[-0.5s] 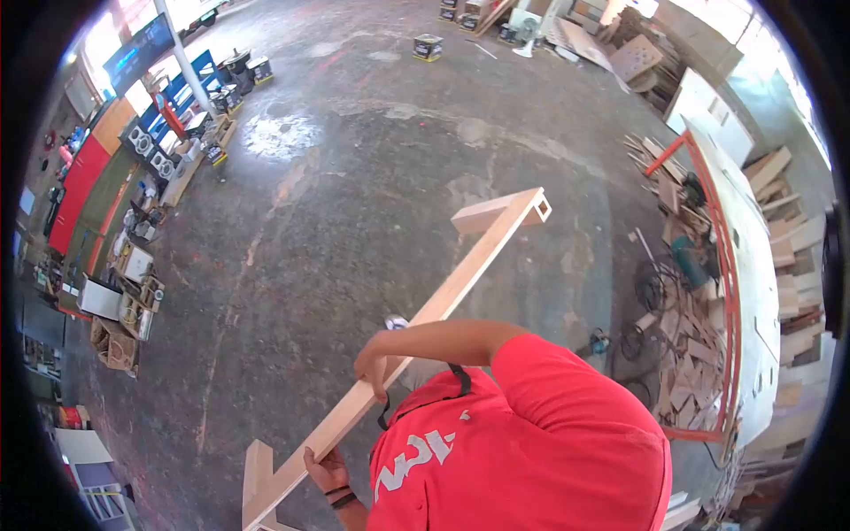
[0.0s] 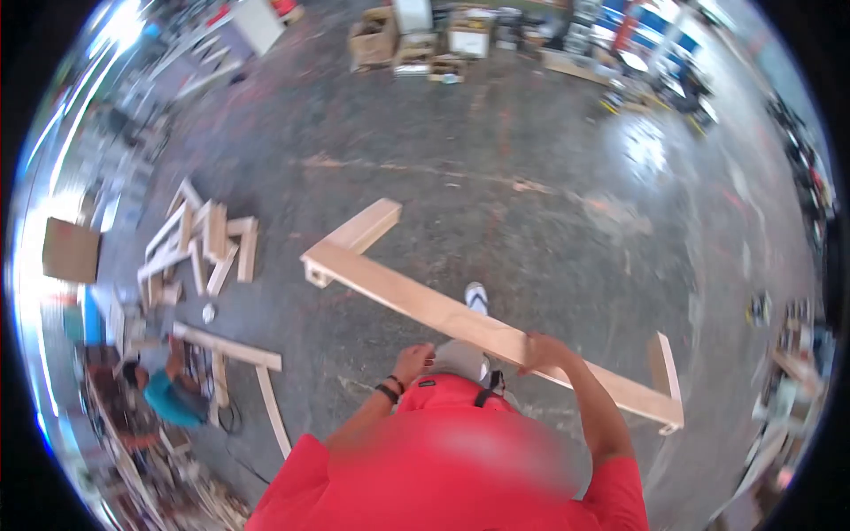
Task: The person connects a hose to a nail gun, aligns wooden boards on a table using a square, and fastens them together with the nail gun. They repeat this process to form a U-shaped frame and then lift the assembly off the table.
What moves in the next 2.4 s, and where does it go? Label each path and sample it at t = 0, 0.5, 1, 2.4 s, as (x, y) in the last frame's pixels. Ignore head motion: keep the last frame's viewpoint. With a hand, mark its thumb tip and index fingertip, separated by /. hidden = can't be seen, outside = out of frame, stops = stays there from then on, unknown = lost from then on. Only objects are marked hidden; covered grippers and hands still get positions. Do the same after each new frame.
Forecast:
U-shaped wooden frame: (489, 335) (530, 218) (547, 215) (543, 266)
left hand: (423, 343)/(430, 349) (491, 321)/(468, 303) (510, 305)/(486, 286) (522, 379)/(508, 374)
right hand: (517, 380)/(521, 339) (548, 266)/(547, 242) (551, 247)/(550, 225) (652, 281)/(658, 270)

